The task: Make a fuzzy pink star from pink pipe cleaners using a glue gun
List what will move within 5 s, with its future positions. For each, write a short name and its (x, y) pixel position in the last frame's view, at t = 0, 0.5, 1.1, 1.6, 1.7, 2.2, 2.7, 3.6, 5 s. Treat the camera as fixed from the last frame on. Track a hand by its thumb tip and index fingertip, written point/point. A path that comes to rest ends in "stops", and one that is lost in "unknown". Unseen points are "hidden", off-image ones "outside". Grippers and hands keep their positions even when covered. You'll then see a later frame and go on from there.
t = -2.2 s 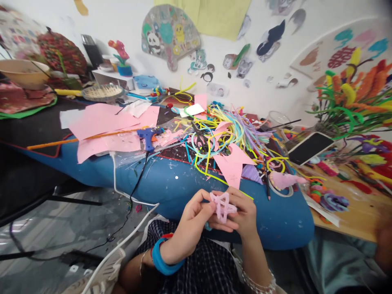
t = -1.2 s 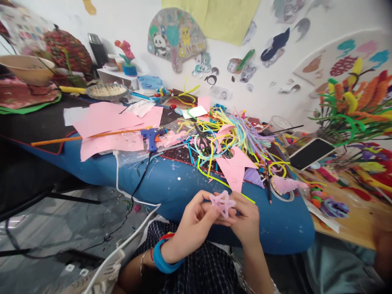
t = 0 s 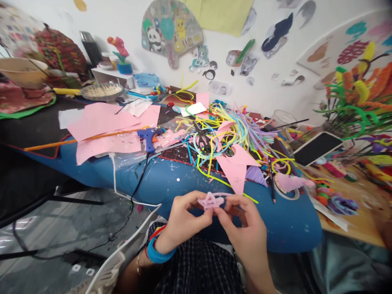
pink pipe cleaner star: (211, 202) (214, 206) (218, 209) (219, 206) (220, 207) (219, 209) (214, 200) (220, 212) (222, 205)
left hand: (210, 209)/(213, 205) (212, 214)/(217, 209) (227, 214)/(219, 213) (223, 205)/(221, 209) (225, 207)/(224, 208) (226, 215)/(224, 215) (216, 205)/(213, 199) (219, 208)/(218, 204) (215, 205)/(215, 200)
right hand: (220, 207)/(224, 204) (248, 192)/(246, 198) (223, 206)/(222, 212) (221, 204)/(215, 203) (222, 202)/(216, 204) (217, 200)/(212, 203) (221, 208)/(221, 210) (215, 224)/(219, 205) (226, 218)/(220, 223)

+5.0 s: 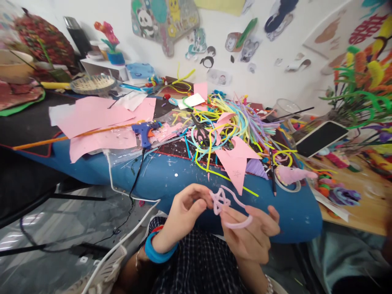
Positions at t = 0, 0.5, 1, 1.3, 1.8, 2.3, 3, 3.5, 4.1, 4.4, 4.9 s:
pink pipe cleaner star: (220, 201) (217, 196) (215, 194) (218, 197) (221, 202) (215, 195) (212, 197) (211, 196) (209, 197) (209, 200) (212, 201)
left hand: (212, 201)/(213, 195) (213, 195)/(209, 200) (210, 195)/(208, 200) (214, 199)/(213, 206) (217, 203)/(216, 206) (212, 196)/(207, 205) (207, 195)/(200, 204) (211, 193)/(202, 202) (207, 190)/(201, 201) (209, 192)/(211, 198) (213, 203)/(213, 205)
right hand: (225, 213)/(218, 219) (228, 212)/(232, 198) (228, 192)/(224, 193) (251, 187)/(248, 189) (228, 181)/(224, 182) (232, 201)/(226, 185) (243, 222)/(235, 214) unknown

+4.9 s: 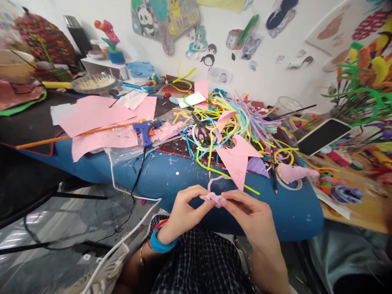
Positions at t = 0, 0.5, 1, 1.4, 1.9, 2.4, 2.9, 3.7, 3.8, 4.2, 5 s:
pink pipe cleaner star: (213, 198) (212, 197) (213, 197) (213, 205) (211, 210) (208, 193) (210, 199) (214, 204) (215, 204) (216, 205) (217, 188)
left hand: (214, 200)/(215, 203) (215, 198)/(212, 209) (213, 193)/(217, 202) (211, 199)/(216, 207) (208, 208)/(216, 208) (202, 206)/(219, 205) (207, 205)/(208, 196) (216, 208)/(211, 203) (215, 207)/(211, 202) (216, 209)/(213, 203) (214, 191)/(214, 195)
right hand: (222, 201)/(221, 200) (222, 203)/(218, 201) (216, 197)/(210, 192) (213, 192)/(205, 192) (229, 184)/(222, 177) (278, 201)/(283, 200) (276, 185)/(306, 169) (230, 183)/(221, 192) (223, 187)/(214, 195) (219, 193)/(216, 184) (232, 198)/(232, 193)

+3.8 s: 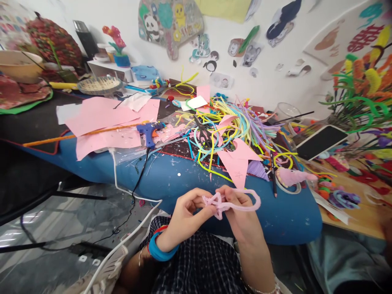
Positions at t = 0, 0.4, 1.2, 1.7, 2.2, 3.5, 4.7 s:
pink pipe cleaner star: (217, 205) (218, 206) (218, 189) (218, 180) (221, 178) (221, 176) (215, 178)
left hand: (217, 208)/(213, 202) (218, 209)/(215, 203) (215, 192)/(216, 196) (213, 186)/(217, 185) (224, 183)/(222, 185) (214, 182)/(219, 181) unknown
right hand: (225, 188)/(216, 196) (220, 194)/(218, 185) (233, 199)/(233, 194) (224, 184)/(226, 178) (224, 182)/(223, 170) (223, 179)/(221, 175) (219, 184)/(217, 179)

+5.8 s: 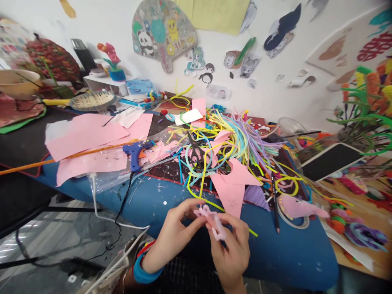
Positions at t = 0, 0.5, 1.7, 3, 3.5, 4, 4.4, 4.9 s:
pink pipe cleaner star: (205, 214) (201, 212) (201, 215) (198, 216) (198, 209) (206, 213) (203, 220) (206, 231)
left hand: (205, 217)/(206, 205) (197, 212)/(198, 205) (198, 209)/(197, 202) (202, 215)/(206, 219) (197, 206)/(200, 210) (207, 220)/(207, 225) (206, 222)/(208, 230) (206, 226)/(209, 234)
right hand: (215, 227)/(208, 220) (206, 233)/(201, 223) (219, 240)/(216, 236) (217, 232)/(213, 227) (197, 259)/(189, 241) (211, 217)/(214, 214) (210, 219)/(210, 215) (249, 257)/(224, 246)

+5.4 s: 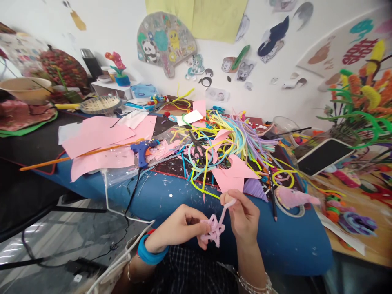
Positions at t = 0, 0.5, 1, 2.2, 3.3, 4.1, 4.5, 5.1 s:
pink pipe cleaner star: (213, 230) (211, 238) (209, 222) (208, 210) (207, 208) (209, 208) (213, 216) (217, 209)
left hand: (216, 227)/(214, 240) (207, 232)/(208, 243) (206, 217)/(205, 229) (204, 213)/(206, 219) (202, 207)/(204, 215) (211, 210)/(207, 210) (218, 218)/(214, 215) (222, 211)/(219, 217)
right hand: (233, 202)/(226, 197) (227, 215)/(220, 216) (240, 222)/(233, 221) (211, 224)/(206, 220) (221, 222)/(214, 218) (228, 218)/(227, 218) (225, 212)/(224, 212) (229, 209)/(230, 210)

